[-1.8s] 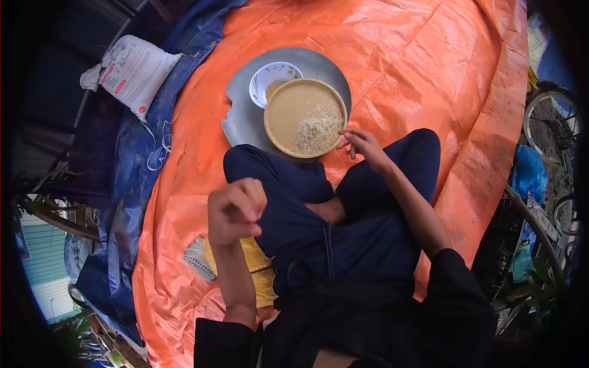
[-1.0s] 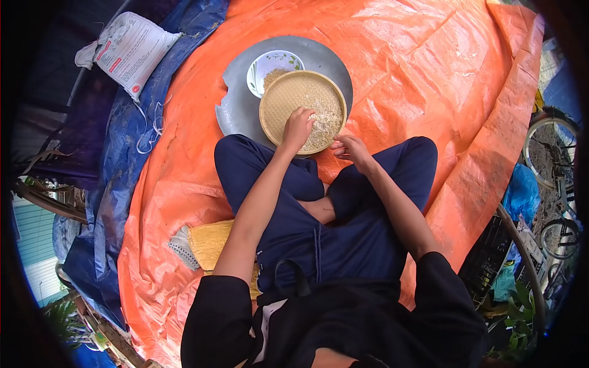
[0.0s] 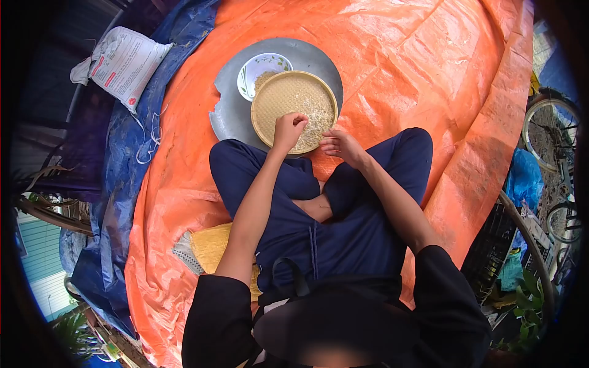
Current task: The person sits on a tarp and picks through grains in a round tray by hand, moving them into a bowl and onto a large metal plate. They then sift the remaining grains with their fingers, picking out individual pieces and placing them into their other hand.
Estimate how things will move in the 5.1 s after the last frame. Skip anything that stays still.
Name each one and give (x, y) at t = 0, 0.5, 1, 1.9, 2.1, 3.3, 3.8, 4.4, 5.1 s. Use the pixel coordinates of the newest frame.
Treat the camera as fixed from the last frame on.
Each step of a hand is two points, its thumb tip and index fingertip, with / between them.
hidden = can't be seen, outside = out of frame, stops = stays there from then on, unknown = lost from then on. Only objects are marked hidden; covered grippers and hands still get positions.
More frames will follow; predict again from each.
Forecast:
left hand: (306, 123)/(307, 120) (302, 126)/(301, 118) (299, 126)/(300, 124) (300, 134)/(298, 129) (297, 133)/(298, 131) (325, 137)/(326, 135) (319, 139)/(319, 136) (301, 123)/(301, 119) (276, 122)/(278, 120)
right hand: (332, 129)/(322, 137) (340, 124)/(322, 131) (335, 114)/(316, 115) (332, 129)/(318, 135) (333, 127)/(319, 133) (333, 124)/(320, 133) (334, 122)/(315, 129) (329, 115)/(308, 122) (322, 120)/(318, 114)

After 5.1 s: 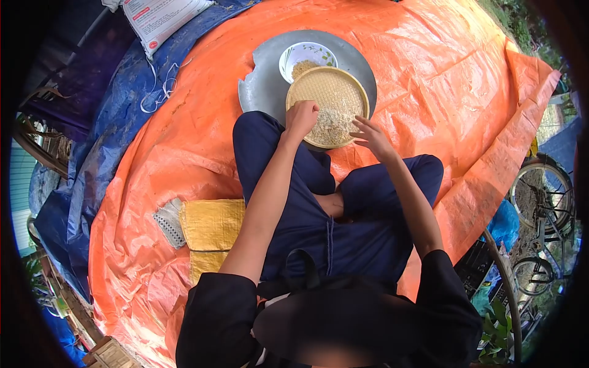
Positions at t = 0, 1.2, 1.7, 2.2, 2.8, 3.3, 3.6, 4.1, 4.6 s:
small handful of brown grains: hidden (363, 149) (365, 150) (365, 148) (366, 148) (364, 147) (358, 140) (348, 131) (375, 146)
left hand: (315, 111)/(316, 110) (350, 129)/(349, 129) (344, 131)/(346, 126) (348, 139)/(350, 137) (362, 136)/(365, 133) (354, 136)/(355, 132) (349, 109)/(347, 108) (333, 113)/(332, 111) (344, 139)/(347, 136)
right hand: (362, 123)/(356, 117) (370, 136)/(356, 136) (371, 138)/(357, 137) (373, 136)/(358, 138) (374, 136)/(358, 137) (374, 134)/(357, 136) (364, 128)/(348, 129) (351, 121)/(341, 115) (382, 136)/(369, 132)

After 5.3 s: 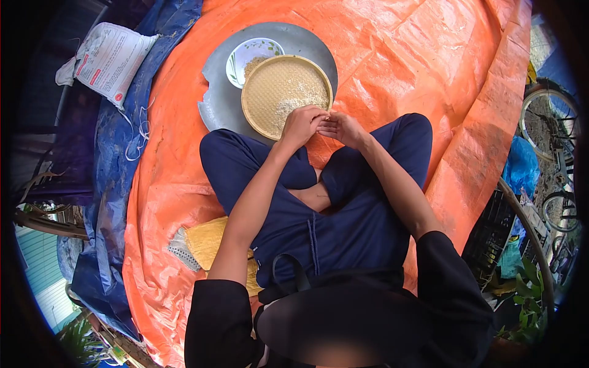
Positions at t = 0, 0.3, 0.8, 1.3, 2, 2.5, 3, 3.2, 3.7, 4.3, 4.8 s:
left hand: (322, 117)/(325, 114) (317, 111)/(318, 107) (302, 109)/(301, 108) (313, 124)/(315, 122) (311, 116)/(311, 115) (310, 110)/(310, 108) (312, 126)/(314, 121) (313, 125)/(314, 121) (311, 115)/(311, 114) (305, 109)/(303, 108) (312, 126)/(312, 120)

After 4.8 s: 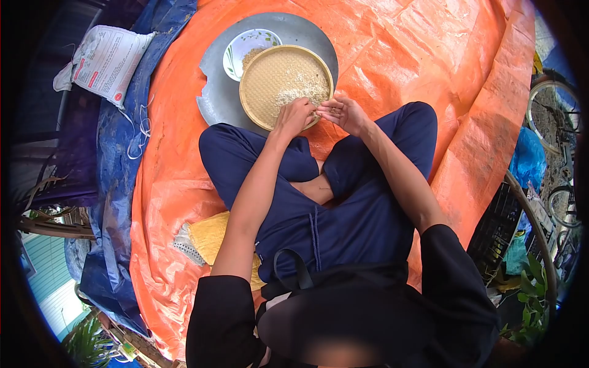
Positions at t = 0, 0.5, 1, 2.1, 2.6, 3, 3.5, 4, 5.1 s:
left hand: (312, 117)/(313, 111) (312, 115)/(311, 113) (324, 109)/(323, 107) (322, 117)/(321, 113) (324, 115)/(324, 113) (323, 115)/(321, 113) (320, 119)/(318, 116) (320, 118)/(320, 117) (296, 97)/(292, 101)
right hand: (337, 96)/(322, 104) (337, 96)/(322, 105) (334, 100)/(321, 108) (327, 102)/(315, 112) (330, 100)/(318, 108) (330, 98)/(316, 109) (326, 102)/(312, 115) (331, 98)/(317, 109) (333, 95)/(316, 109)

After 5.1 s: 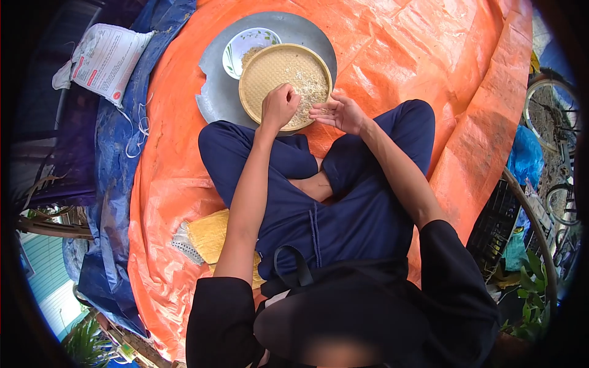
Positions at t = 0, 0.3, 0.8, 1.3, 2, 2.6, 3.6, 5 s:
small handful of brown grains: (327, 112) (332, 110) (339, 110) (336, 112) (334, 111) (334, 110) (332, 112) (327, 115)
left hand: (296, 95)/(291, 98) (285, 103)/(278, 104) (305, 111)/(306, 105) (308, 111)/(309, 108) (296, 111)/(299, 101) (295, 110)/(294, 100) (299, 106)/(300, 104) (299, 112)/(298, 109)
right hand: (332, 93)/(315, 107) (337, 91)/(319, 103) (341, 93)/(327, 102) (338, 95)/(326, 105) (336, 96)/(324, 105) (336, 97)/(325, 106) (333, 98)/(322, 107) (326, 102)/(318, 111)

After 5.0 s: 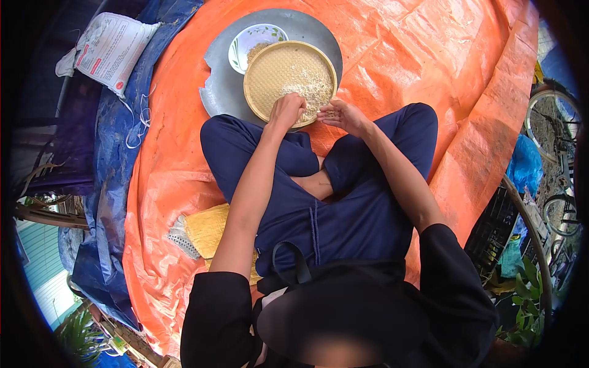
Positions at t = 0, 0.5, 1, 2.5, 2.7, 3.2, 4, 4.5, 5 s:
left hand: (303, 110)/(303, 106) (323, 106)/(322, 102) (316, 98)/(319, 94) (291, 109)/(292, 104) (291, 105)/(291, 103) (311, 99)/(311, 97) (296, 112)/(287, 111) (291, 102)/(286, 104) (289, 104)/(284, 106)
right hand: (331, 100)/(322, 109) (336, 94)/(323, 106) (337, 93)/(319, 104) (340, 88)/(320, 102) (340, 88)/(320, 102) (338, 90)/(320, 103) (335, 96)/(319, 106) unknown

